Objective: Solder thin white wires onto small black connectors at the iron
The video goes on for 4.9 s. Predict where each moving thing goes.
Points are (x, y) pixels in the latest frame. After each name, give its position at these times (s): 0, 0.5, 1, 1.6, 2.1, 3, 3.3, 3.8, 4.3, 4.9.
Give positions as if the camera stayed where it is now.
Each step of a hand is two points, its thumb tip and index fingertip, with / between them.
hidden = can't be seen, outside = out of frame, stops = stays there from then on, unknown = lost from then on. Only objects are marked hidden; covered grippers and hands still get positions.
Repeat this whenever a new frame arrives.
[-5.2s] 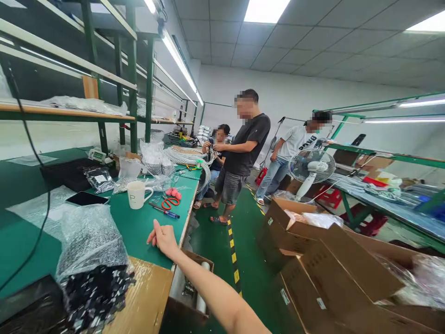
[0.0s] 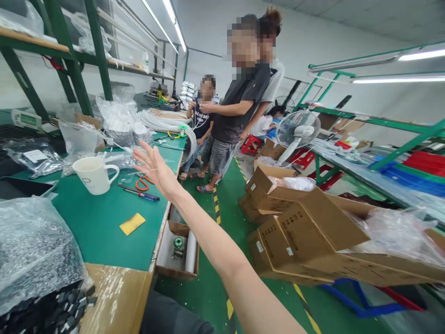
right hand: (154, 148)/(140, 145) (182, 153)/(146, 177) outside unknown

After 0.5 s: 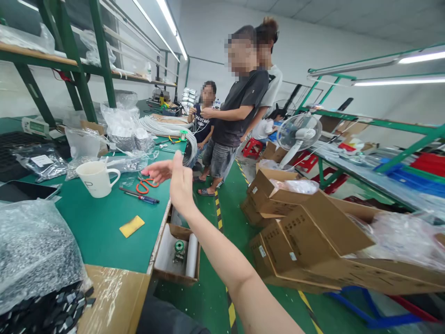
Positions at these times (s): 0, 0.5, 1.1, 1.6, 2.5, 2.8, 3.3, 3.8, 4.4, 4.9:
right hand: (176, 156)/(142, 179) outside unknown

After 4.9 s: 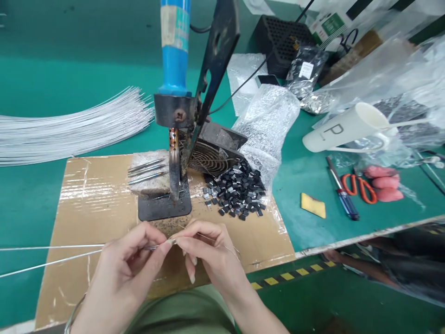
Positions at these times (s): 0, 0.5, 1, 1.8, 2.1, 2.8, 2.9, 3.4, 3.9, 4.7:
left hand: (168, 241)/(167, 257) (164, 241)/(163, 254) (160, 241)/(159, 251) (164, 237)/(162, 250) (164, 236)/(163, 249) (161, 239)/(159, 244) (161, 238)/(159, 244) (160, 239)/(159, 244) (163, 243)/(162, 247) (165, 241)/(164, 248)
right hand: (177, 239)/(175, 244) (175, 239)/(172, 243) (173, 236)/(169, 243) (183, 230)/(169, 233) (188, 226)/(170, 233) (172, 236)/(169, 241) (172, 235)/(169, 241) (172, 236)/(171, 242) (173, 242)/(175, 245) (172, 246)/(176, 246)

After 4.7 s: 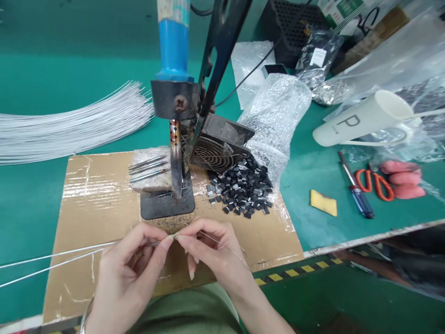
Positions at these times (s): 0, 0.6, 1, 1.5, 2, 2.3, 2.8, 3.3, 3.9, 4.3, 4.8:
pair of thin white wires: (89, 250) (90, 252) (91, 254) (91, 257) (90, 258) (89, 256) (89, 250) (91, 247) (96, 243) stops
silver solder wire: (222, 244) (222, 244) (221, 248) (219, 253) (243, 250) (254, 249) (261, 249) (240, 245) (231, 248) stops
small black connector: hidden hidden hidden hidden hidden (213, 199) (219, 196) (204, 209) (181, 230) stops
left hand: (168, 240)/(167, 247) (166, 243)/(165, 250) (167, 239)/(164, 245) (165, 240)/(162, 246) (167, 235)/(164, 239) (168, 236)/(166, 238) (165, 233)/(162, 235) (167, 232)/(166, 236) (176, 233)/(173, 241) stops
right hand: (175, 245)/(178, 245) (177, 242)/(177, 247) (178, 237)/(175, 244) (179, 238)/(175, 242) (205, 219)/(195, 216) (216, 200)/(213, 198) (223, 204)/(219, 199) (194, 222)/(192, 224) (183, 230)/(180, 228) stops

